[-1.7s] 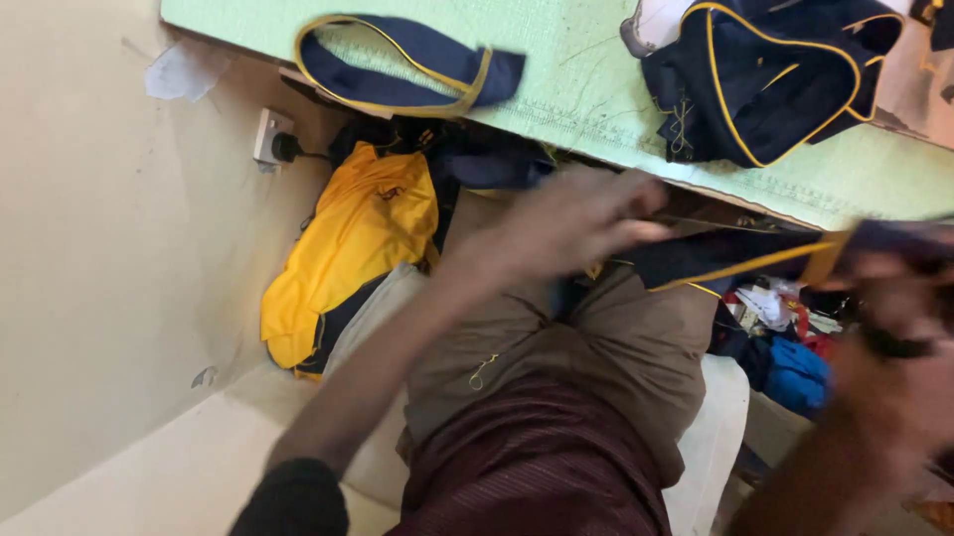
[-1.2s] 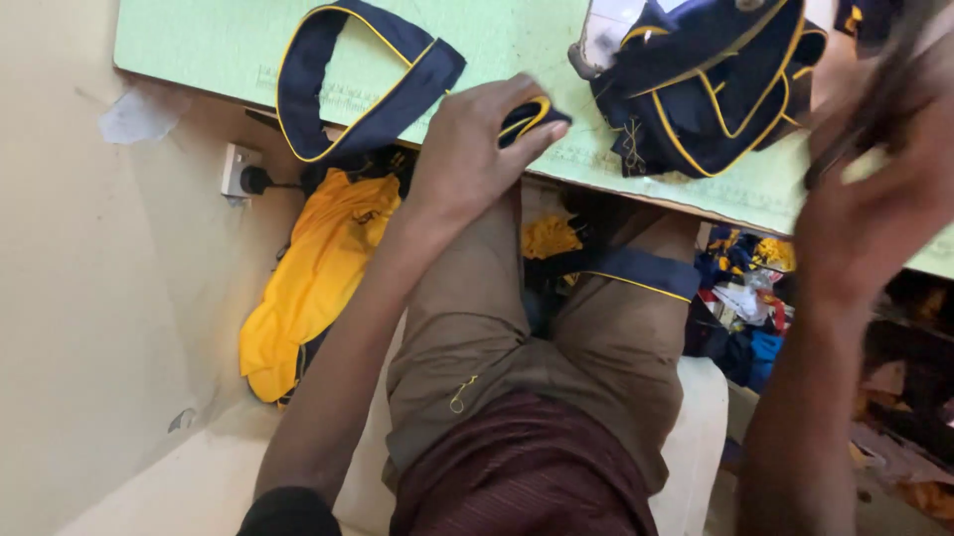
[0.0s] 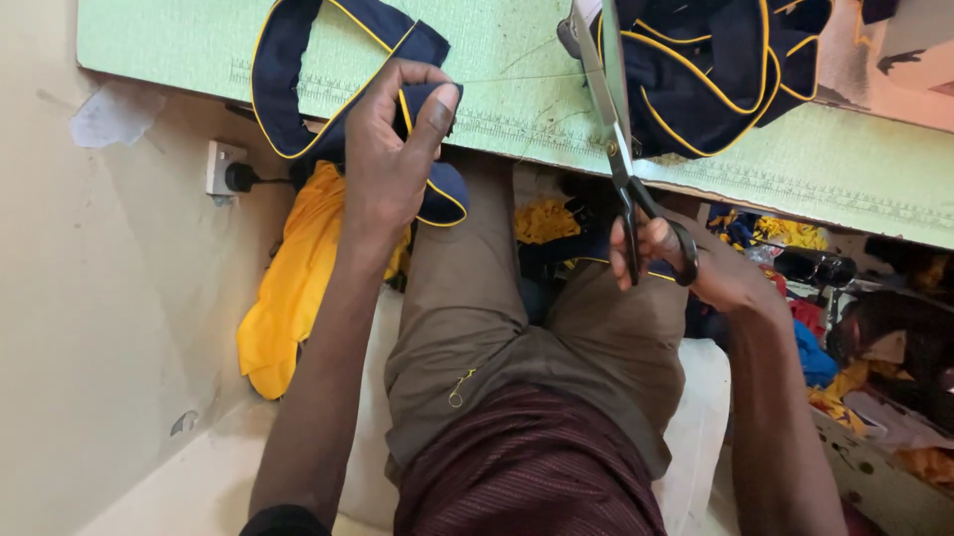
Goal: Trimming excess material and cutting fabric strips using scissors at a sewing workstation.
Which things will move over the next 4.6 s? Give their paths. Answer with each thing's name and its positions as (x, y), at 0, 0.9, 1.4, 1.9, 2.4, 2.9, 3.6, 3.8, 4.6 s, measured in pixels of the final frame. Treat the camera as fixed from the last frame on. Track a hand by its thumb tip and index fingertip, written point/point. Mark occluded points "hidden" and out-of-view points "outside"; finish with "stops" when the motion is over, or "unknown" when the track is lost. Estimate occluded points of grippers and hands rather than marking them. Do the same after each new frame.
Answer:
large black-handled scissors: (620, 161) (613, 205) (553, 247) (784, 223) (687, 248) (606, 269) (619, 164) (620, 171) (567, 256)
navy collar loop with yellow piping: (429, 156) (434, 174) (448, 187) (674, 244) (826, 34) (705, 67) stops
navy collar loop with yellow piping: hidden hidden hidden (486, 182) (545, 248) (474, 158) (470, 166) (470, 165) (468, 189)
left hand: (451, 91)/(450, 96) (445, 124)/(448, 122) (473, 157)/(469, 156) (671, 266)/(684, 217) (578, 142)/(570, 131) (492, 130)/(493, 129) (481, 135)/(479, 136) (482, 134)/(481, 136) (486, 166)/(476, 147)
right hand: (652, 230)/(613, 247) (638, 291)/(632, 307) (575, 332)/(578, 337) (687, 263)/(713, 255) (913, 24)/(861, 63) (628, 350)/(601, 352) (631, 249)/(621, 257) (623, 254)/(622, 253) (604, 336)/(587, 334)

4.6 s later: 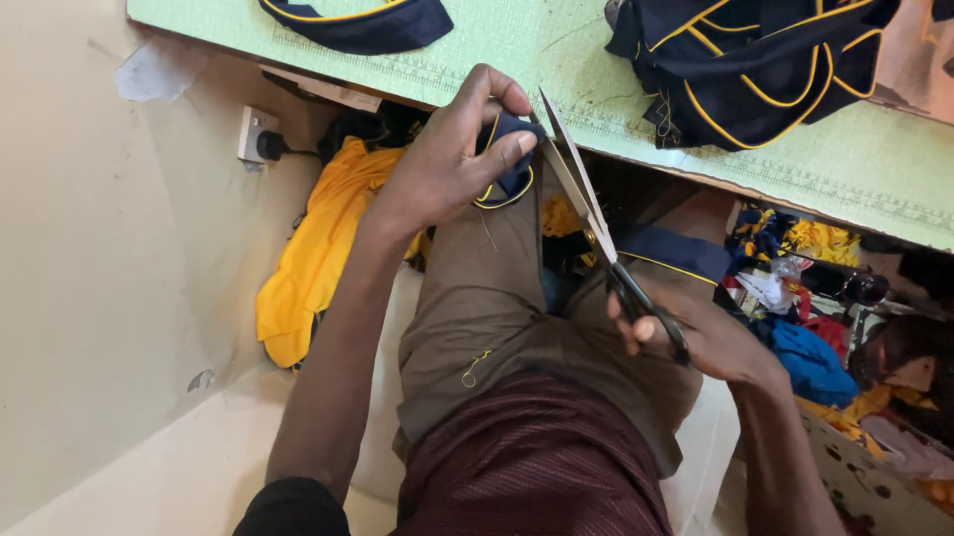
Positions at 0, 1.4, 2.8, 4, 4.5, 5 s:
large black-handled scissors: (599, 241) hidden (693, 142) (633, 242) (922, 213) hidden
navy collar loop with yellow piping: (507, 161) (841, 26) (787, 21) (787, 21) hidden hidden
navy collar loop with yellow piping: hidden (517, 158) (486, 145) (515, 148) (723, 247) outside
navy collar loop with yellow piping: hidden hidden hidden hidden (511, 156) (544, 131)
navy collar loop with yellow piping: (358, 22) (358, 22) (358, 22) (358, 22) (358, 22) outside
left hand: (531, 134)/(521, 116) (597, 101)/(589, 97) (503, 92)/(504, 98) (543, 132)/(531, 131) (655, 227)/(653, 205) (627, 51)/(601, 56)
right hand: (632, 324)/(612, 322) outside (677, 225)/(704, 216) (623, 319)/(624, 321) (860, 237)/(855, 234) outside

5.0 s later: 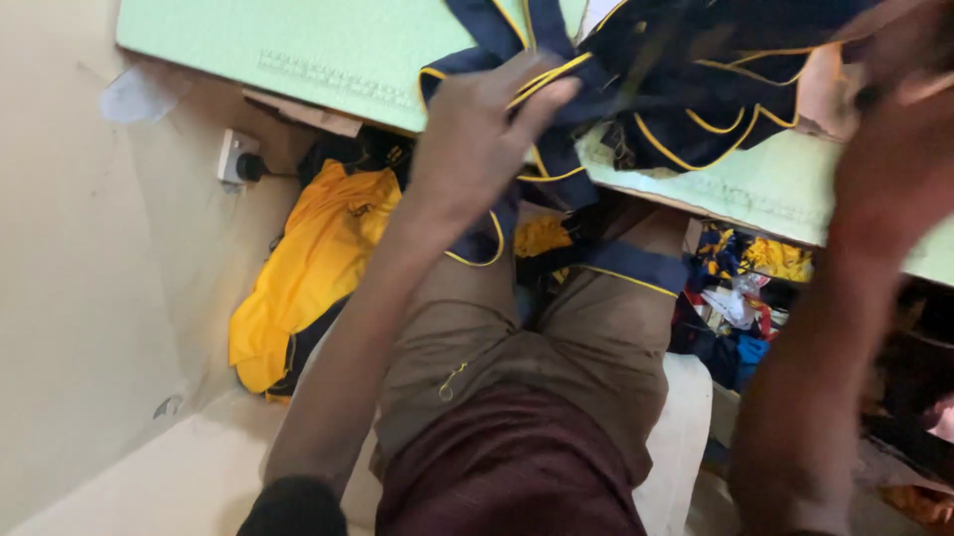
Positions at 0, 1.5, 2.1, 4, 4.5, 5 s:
large black-handled scissors: hidden (646, 227) (606, 247) (839, 269) (692, 218) (564, 174)
navy collar loop with yellow piping: (507, 164) (474, 174) (485, 176) (667, 280) hidden hidden
navy collar loop with yellow piping: hidden hidden hidden (472, 191) (558, 176) (451, 199)
navy collar loop with yellow piping: (522, 37) (517, 72) (517, 72) (517, 72) (489, 56) (510, 75)
left hand: (572, 98)/(553, 101) (506, 114)/(503, 121) (527, 128)/(529, 133) (591, 251)/(585, 260) (656, 110)/(628, 118) (470, 120)/(465, 111)
right hand: (831, 45)/(863, 48) (654, 287)/(627, 305) (622, 324)/(582, 328) (739, 256)/(775, 243) (836, 116)/(888, 116) (532, 263)/(548, 252)

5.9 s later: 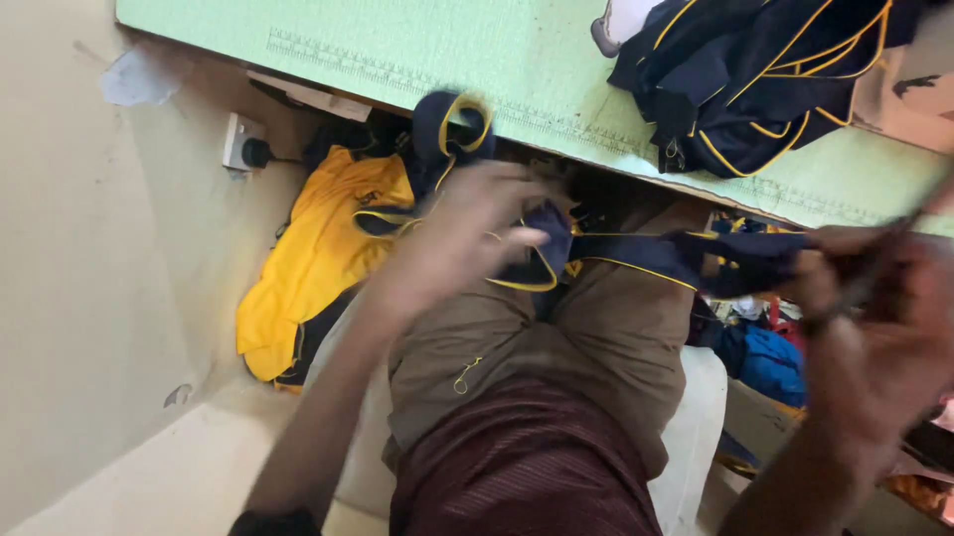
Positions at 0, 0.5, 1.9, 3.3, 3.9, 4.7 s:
large black-handled scissors: (887, 250) (935, 10) (633, 145) (607, 259) (597, 255) (608, 248)
navy collar loop with yellow piping: (730, 261) outside hidden hidden hidden hidden
navy collar loop with yellow piping: (529, 250) (624, 171) (523, 162) (508, 180) (527, 196) (523, 202)
navy collar loop with yellow piping: (450, 134) (461, 156) hidden hidden hidden hidden
left hand: (543, 240)/(544, 198) (628, 116)/(618, 124) (527, 95)/(535, 116) (497, 109)/(500, 109) (531, 145)/(544, 102) (528, 154)/(551, 100)
right hand: (805, 255)/(831, 245) (869, 34)/(878, 27) (627, 231)/(644, 215) (654, 347)/(616, 348) (632, 350)/(605, 340) (633, 340)/(622, 340)

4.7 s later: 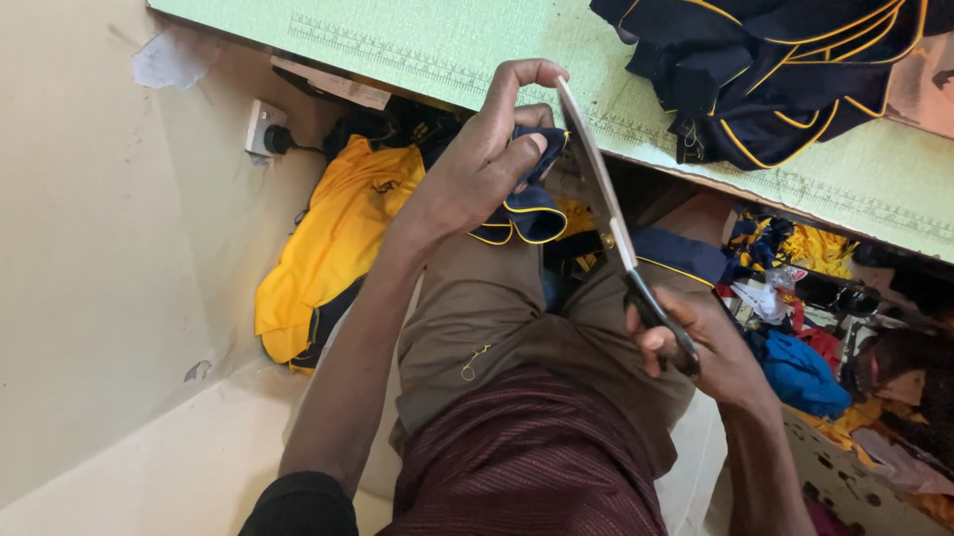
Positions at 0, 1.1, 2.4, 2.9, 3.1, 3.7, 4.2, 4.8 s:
large black-handled scissors: (620, 241) hidden (692, 190) (692, 188) (692, 198) (622, 266) (617, 250) (622, 250)
navy collar loop with yellow piping: (529, 186) (860, 63) (821, 93) stops
navy collar loop with yellow piping: hidden (608, 207) (545, 151) (539, 153) (545, 153) (552, 146) (553, 146) (539, 164)
left hand: (539, 141)/(564, 87) (675, 112)/(655, 88) (573, 101)/(562, 103) (567, 103)/(558, 105) (574, 104)/(563, 107) (583, 108)/(573, 107) (577, 127)/(565, 127) (578, 139)/(561, 139)
right hand: (641, 334)/(631, 336) outside (683, 272)/(698, 287) (685, 272)/(696, 291) (688, 287)/(694, 297) (661, 362)/(620, 358) (632, 344)/(615, 343) (636, 347)/(632, 346)

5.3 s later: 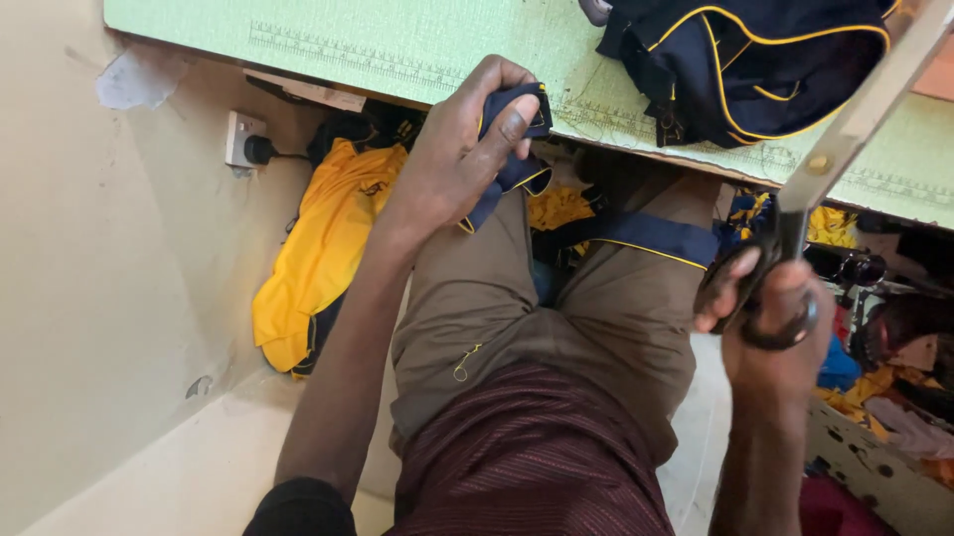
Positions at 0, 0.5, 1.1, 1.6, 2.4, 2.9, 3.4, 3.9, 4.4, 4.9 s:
large black-handled scissors: (812, 176) (637, 145) (506, 2) (670, 129) (864, 146) (799, 163) (711, 179) (556, 120) (584, 179) (576, 158)
pile of navy collars with yellow piping: (742, 67) (639, 58) outside outside stops
navy collar loop with yellow piping: (783, 71) (644, 82) hidden hidden hidden hidden hidden hidden hidden hidden
navy collar loop with yellow piping: (511, 152) (496, 147) (459, 143) (481, 143) (655, 91) (743, 66) (474, 83) (457, 145) (451, 152) (375, 171)
left hand: (534, 107)/(539, 98) (514, 101)/(514, 98) (457, 88)/(467, 84) (501, 94)/(507, 94) unknown
right hand: (796, 271)/(730, 274) (621, 189)/(617, 223) outside/(499, 17) (692, 183)/(659, 223) (789, 240)/(746, 233) (752, 250)/(711, 260) (667, 272)/(653, 285) (558, 204)/(562, 232) (593, 252)/(586, 275) (533, 265)/(560, 265)

